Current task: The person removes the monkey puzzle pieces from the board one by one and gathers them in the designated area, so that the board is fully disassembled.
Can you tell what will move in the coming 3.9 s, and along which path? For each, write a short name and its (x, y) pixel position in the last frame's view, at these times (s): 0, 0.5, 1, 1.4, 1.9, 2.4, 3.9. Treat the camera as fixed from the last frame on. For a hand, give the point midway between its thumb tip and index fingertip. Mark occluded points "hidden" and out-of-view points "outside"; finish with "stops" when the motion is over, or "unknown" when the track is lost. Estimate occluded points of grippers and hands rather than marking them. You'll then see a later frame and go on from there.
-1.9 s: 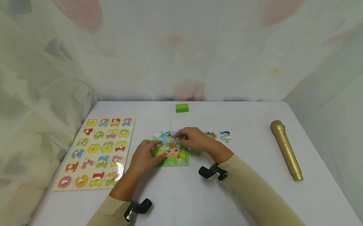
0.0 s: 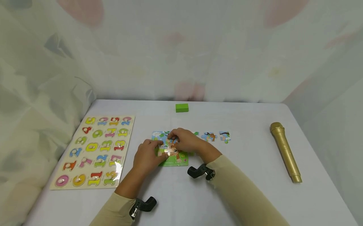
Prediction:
jigsaw piece with orange monkey face: (170, 147) (170, 148) (171, 148) (172, 147) (175, 147) (180, 146) (202, 149)
right hand: (167, 143) (164, 142) (163, 140) (165, 139) (170, 138) (176, 137) (200, 142)

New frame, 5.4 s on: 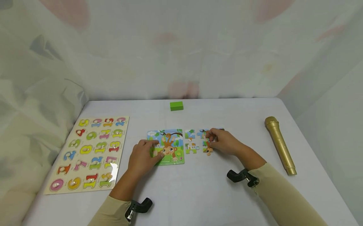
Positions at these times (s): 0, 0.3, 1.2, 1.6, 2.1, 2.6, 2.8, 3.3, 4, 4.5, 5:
left hand: (155, 149) (155, 150) (156, 149) (155, 149) (156, 149) (161, 149) (162, 149) stops
right hand: (204, 142) (204, 142) (204, 144) (204, 143) (202, 140) (189, 139) (184, 140) (175, 141) (168, 143) stops

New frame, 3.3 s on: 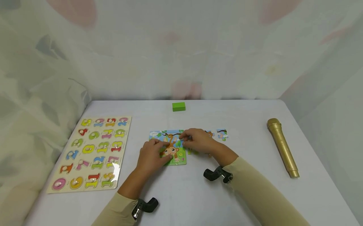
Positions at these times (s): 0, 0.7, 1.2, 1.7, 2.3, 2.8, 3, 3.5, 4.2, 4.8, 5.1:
jigsaw piece with monkey ear and blue sky: (179, 147) (179, 147) (178, 147) (177, 147) (176, 145) (176, 146) (176, 146) (178, 146) (189, 146) (202, 145) (208, 146)
right hand: (177, 141) (170, 143) (170, 146) (170, 145) (170, 143) (170, 143) (171, 143) (173, 142) (185, 141) (198, 141) (204, 142)

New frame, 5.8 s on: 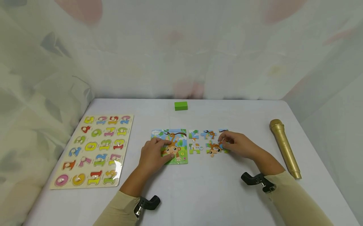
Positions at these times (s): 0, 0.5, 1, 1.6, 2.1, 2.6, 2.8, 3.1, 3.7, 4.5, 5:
jigsaw piece with monkey ear and blue sky: (220, 147) (225, 147) stops
left hand: (168, 150) (167, 150) (168, 150) (168, 150) (168, 150) (167, 150) (168, 150) (167, 151) (164, 151) (152, 153) (149, 155)
right hand: (217, 144) (222, 144) (223, 144) (222, 145) (222, 145) (222, 146) (223, 146) (223, 145) (217, 141) (191, 141) (171, 146)

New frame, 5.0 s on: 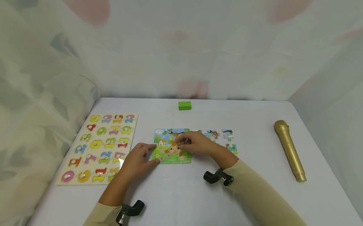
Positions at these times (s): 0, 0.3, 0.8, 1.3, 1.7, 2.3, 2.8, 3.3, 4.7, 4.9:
green corner jigsaw piece with flowers: (162, 156) (162, 156) (162, 156) (162, 156) (160, 155) (159, 154) (159, 154) (160, 153) (173, 148) (178, 148)
right hand: (174, 146) (166, 146) (159, 148) (160, 150) (161, 150) (157, 150) (157, 149) (158, 147) (171, 141) (176, 141)

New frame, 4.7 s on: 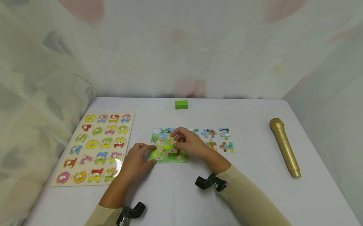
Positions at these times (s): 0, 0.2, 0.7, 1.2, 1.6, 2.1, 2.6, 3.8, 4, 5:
green corner jigsaw piece with flowers: (170, 148) (175, 147) (188, 147) (199, 154) (198, 159) (198, 161) (198, 162) (197, 165) stops
left hand: (151, 155) (152, 157) (152, 157) (152, 158) (152, 157) (152, 156) (152, 156) (158, 155) stops
right hand: (168, 141) (173, 140) (187, 141) (197, 149) (196, 153) (195, 155) (194, 157) (180, 152) (173, 150) (167, 152)

